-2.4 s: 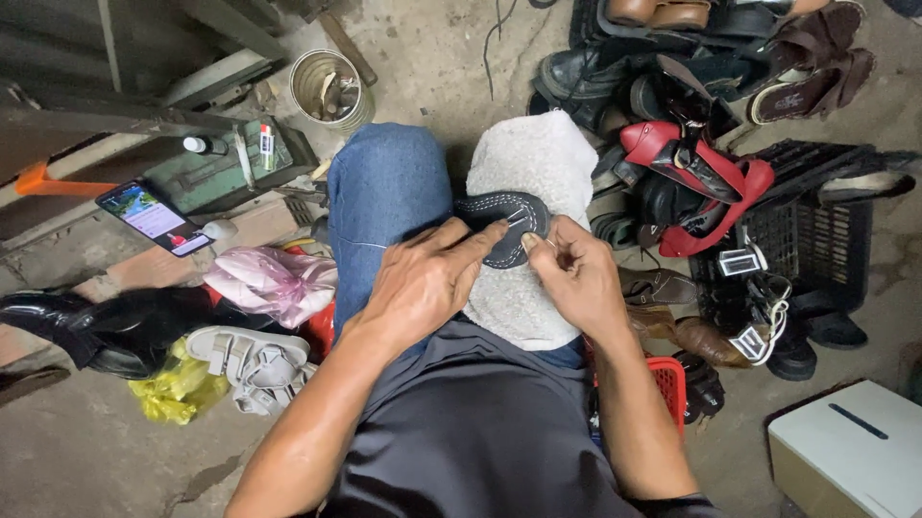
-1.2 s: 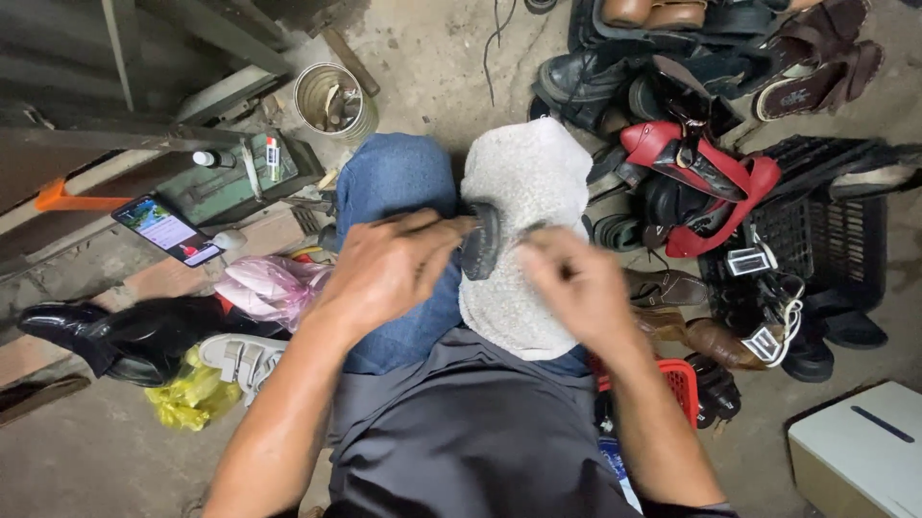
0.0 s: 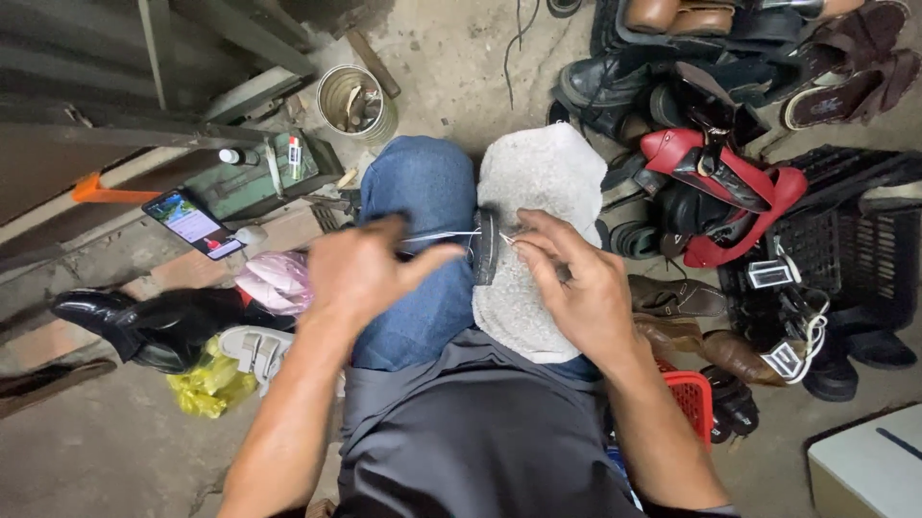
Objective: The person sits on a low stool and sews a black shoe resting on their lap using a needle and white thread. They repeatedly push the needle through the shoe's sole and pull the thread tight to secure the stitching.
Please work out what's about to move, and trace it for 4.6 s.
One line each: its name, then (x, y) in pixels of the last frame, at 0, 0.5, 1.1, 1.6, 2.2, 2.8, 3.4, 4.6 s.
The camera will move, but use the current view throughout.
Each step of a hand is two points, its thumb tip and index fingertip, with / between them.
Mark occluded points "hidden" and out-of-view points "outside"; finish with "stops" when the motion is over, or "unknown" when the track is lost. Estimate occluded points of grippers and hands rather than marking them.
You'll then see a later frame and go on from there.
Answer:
black shoe sole with white stitching: (486, 246) (485, 248) (493, 245) (498, 239) (489, 241) (483, 242) (497, 236) (562, 234)
sewing awl with hooked needle: (389, 245) (402, 268) (444, 233) (456, 255) (273, 299) (423, 265) (458, 254) (545, 226)
white thread: (449, 233) (457, 241) (475, 223) (485, 237) (409, 248) (461, 245) (423, 249) (400, 243)
left hand: (455, 254)/(401, 249) (430, 267)/(413, 287) (465, 235)/(475, 223) (475, 255)/(461, 268) (298, 303)/(302, 307) (461, 267)/(456, 229) (470, 255)/(488, 237) (538, 250)/(564, 230)
right hand: (526, 247)/(519, 216) (567, 316)/(552, 314) (489, 260)/(513, 232) (507, 248)/(530, 266) (587, 224)/(591, 238) (512, 239)/(517, 240) (478, 272)/(513, 274) (565, 247)/(580, 260)

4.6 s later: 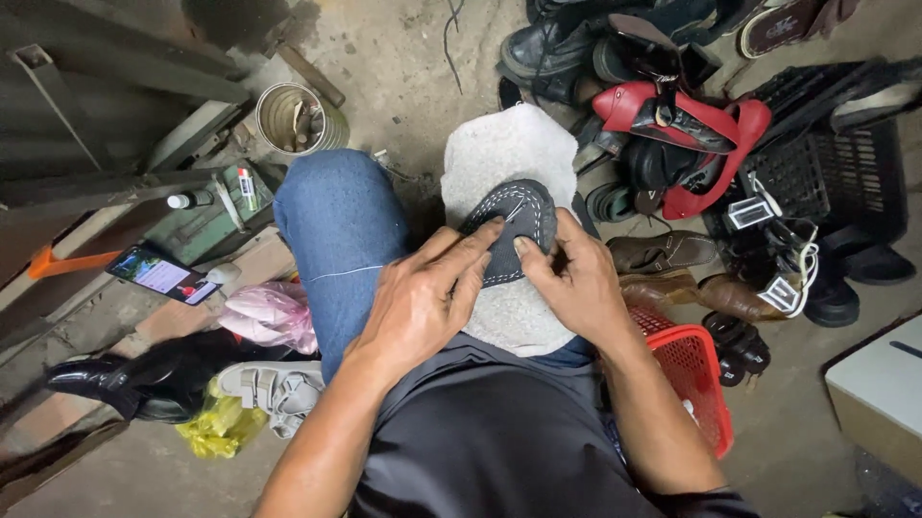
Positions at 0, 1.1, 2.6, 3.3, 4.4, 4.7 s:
black shoe sole with white stitching: (510, 235) (451, 242) (443, 254) (441, 252) (457, 242) (457, 240)
sewing awl with hooked needle: (486, 233) (401, 237) (326, 255) (323, 276) (413, 248) (420, 227)
white thread: (350, 270) (427, 235) (394, 227) (391, 227) (427, 216) (438, 211)
left hand: (482, 259)/(506, 233) (407, 236)/(425, 245) (376, 255)/(321, 250) (358, 256)/(353, 246) (426, 238)/(406, 260) (424, 223)/(424, 217)
right hand: (520, 244)/(538, 255) (438, 248)/(469, 239) (477, 224)/(467, 202) (505, 285)/(500, 277) (462, 224)/(475, 218) (462, 224)/(476, 220)

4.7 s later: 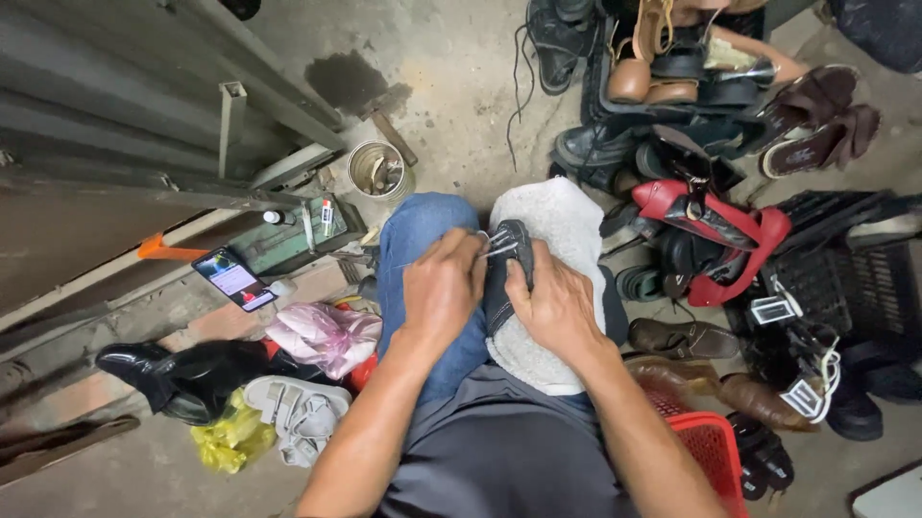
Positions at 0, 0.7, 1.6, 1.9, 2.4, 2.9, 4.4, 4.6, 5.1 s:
black shoe sole with white stitching: (507, 275) (497, 290) (523, 286) (522, 285) (508, 234) (518, 152) (516, 179) (502, 176) (496, 177)
sewing awl with hooked needle: (480, 256) (321, 326) (480, 287) (446, 239) (475, 217) (498, 130) (490, 157) (468, 153) (463, 149)
white thread: (497, 245) (437, 272) (502, 273) (478, 245) (439, 215) (444, 148) (475, 164) (472, 165) (464, 167)
left hand: (484, 253)/(485, 248) (341, 327)/(330, 302) (481, 294)/(495, 265) (443, 275)/(451, 230) (467, 241)/(480, 214) (487, 148)/(504, 130) (477, 176)/(501, 157) (448, 168)/(477, 156) (453, 155)/(481, 145)
right hand: (514, 260)/(525, 260) (674, 258)/(639, 273) (540, 289)/(560, 303) (537, 263)/(556, 283) (525, 225)/(539, 232) (530, 163)/(547, 174) (526, 184)/(546, 192) (502, 178)/(517, 182) (523, 165)/(521, 171)

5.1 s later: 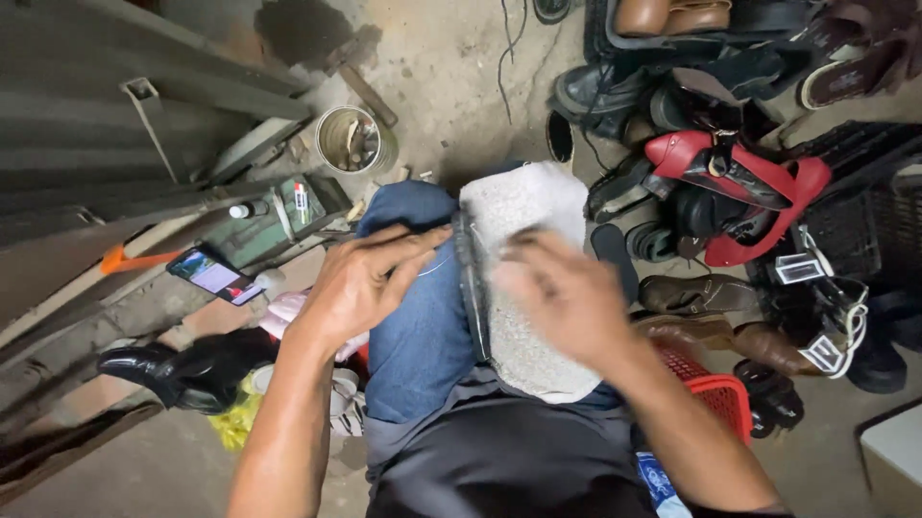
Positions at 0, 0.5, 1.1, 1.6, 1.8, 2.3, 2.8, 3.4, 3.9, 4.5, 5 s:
black shoe sole with white stitching: (473, 282) (461, 279) (453, 288) (462, 292) (465, 298) (463, 293) (478, 285) (488, 281) (480, 282) (491, 279) (477, 291)
sewing awl with hooked needle: (432, 248) (421, 237) (417, 242) (423, 251) (429, 259) (423, 247) (387, 269) (436, 252) (433, 266) (337, 304) (344, 294)
white thread: (435, 268) (467, 234) (504, 221) (466, 264) (469, 246) (474, 240) (433, 245) (468, 230) (462, 242) (422, 251) (427, 255)
left hand: (420, 256)/(454, 241) (416, 245)/(437, 229) (418, 235)/(421, 259) (425, 242)/(431, 262) (434, 253)/(437, 270) (439, 239)/(433, 253) (422, 271)/(401, 282) (461, 251)/(462, 237) (449, 255)/(437, 280) (357, 320)/(357, 327) (372, 286)/(365, 258)
right hand: (505, 268)/(504, 264) (488, 248)/(488, 245) (605, 201)/(613, 229) (508, 296)/(485, 298) (489, 254)/(471, 236) (503, 256)/(487, 209) (524, 270)/(511, 267) (473, 274)/(494, 208) (489, 258)/(496, 213) (486, 263)/(511, 218) (637, 213)/(602, 241)

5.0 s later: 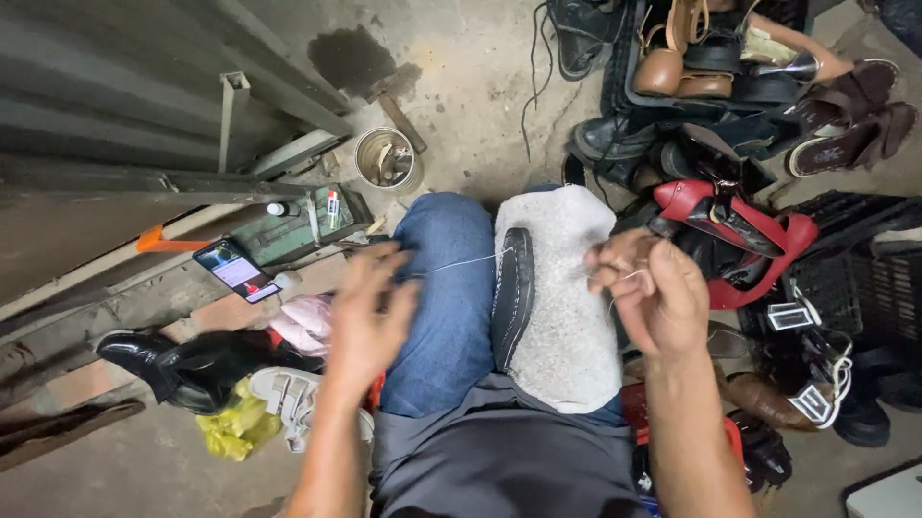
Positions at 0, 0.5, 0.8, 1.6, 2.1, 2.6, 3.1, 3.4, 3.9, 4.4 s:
black shoe sole with white stitching: (511, 298) (525, 293) (529, 293) (535, 292) (546, 289) (544, 288) (541, 288) (533, 290) (511, 291) (512, 288)
sewing awl with hooked needle: (386, 291) (490, 300) (496, 299) (507, 303) (524, 272) (524, 271) (514, 267) (511, 259) (476, 249) (488, 249)
white thread: (468, 260) (433, 276) (432, 275) (437, 276) (435, 269) (431, 272) (415, 266) (465, 258) (549, 244) (527, 262)
left hand: (412, 286)/(409, 259) (508, 281)/(519, 266) (514, 279)/(526, 266) (519, 278)/(532, 264) (517, 297)/(536, 274) (517, 293)/(540, 273) (506, 281)/(532, 268) (508, 267)/(537, 260) (473, 254)/(493, 257) (495, 246)/(497, 253)
right hand: (664, 239)/(631, 262) (532, 311)/(558, 316) (539, 303)/(563, 328) (539, 311)/(550, 288) (558, 282)/(575, 309) (556, 284)/(577, 309) (548, 282)/(567, 297) (534, 283)/(548, 283) (625, 243)/(645, 225) (556, 285)/(541, 277)

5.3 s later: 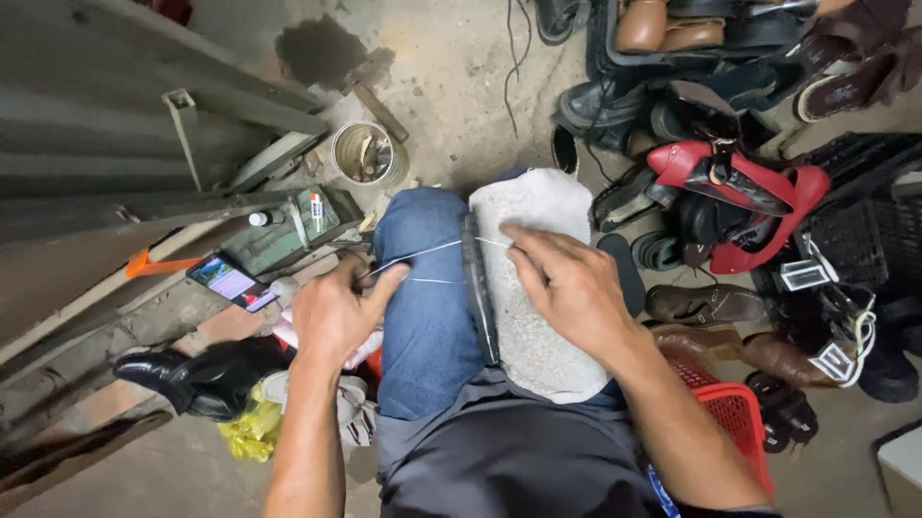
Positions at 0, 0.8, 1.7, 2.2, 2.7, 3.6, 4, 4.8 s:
black shoe sole with white stitching: (480, 291) (474, 286) (488, 283) (489, 287) (490, 289) (532, 282) (531, 280) (502, 293)
sewing awl with hooked needle: (360, 278) (428, 253) (440, 257) (271, 336) (452, 292) (499, 251) (506, 250) (460, 255)
white thread: (435, 250) (452, 238) (467, 255) (399, 277) (474, 262) (436, 247) (438, 245) (457, 241)
left hand: (402, 275)/(363, 295) (445, 253)/(454, 234) (459, 253)/(463, 254) (290, 327)/(291, 343) (472, 282)/(482, 263) (492, 284)/(506, 256) (499, 275)/(522, 244) (459, 260)/(491, 247)
right hand: (514, 250)/(503, 236) (460, 279)/(484, 234) (484, 263)/(519, 279) (612, 216)/(616, 241) (503, 319)/(521, 235) (544, 260)/(545, 270) (543, 262)/(545, 270) (491, 279)/(510, 256)

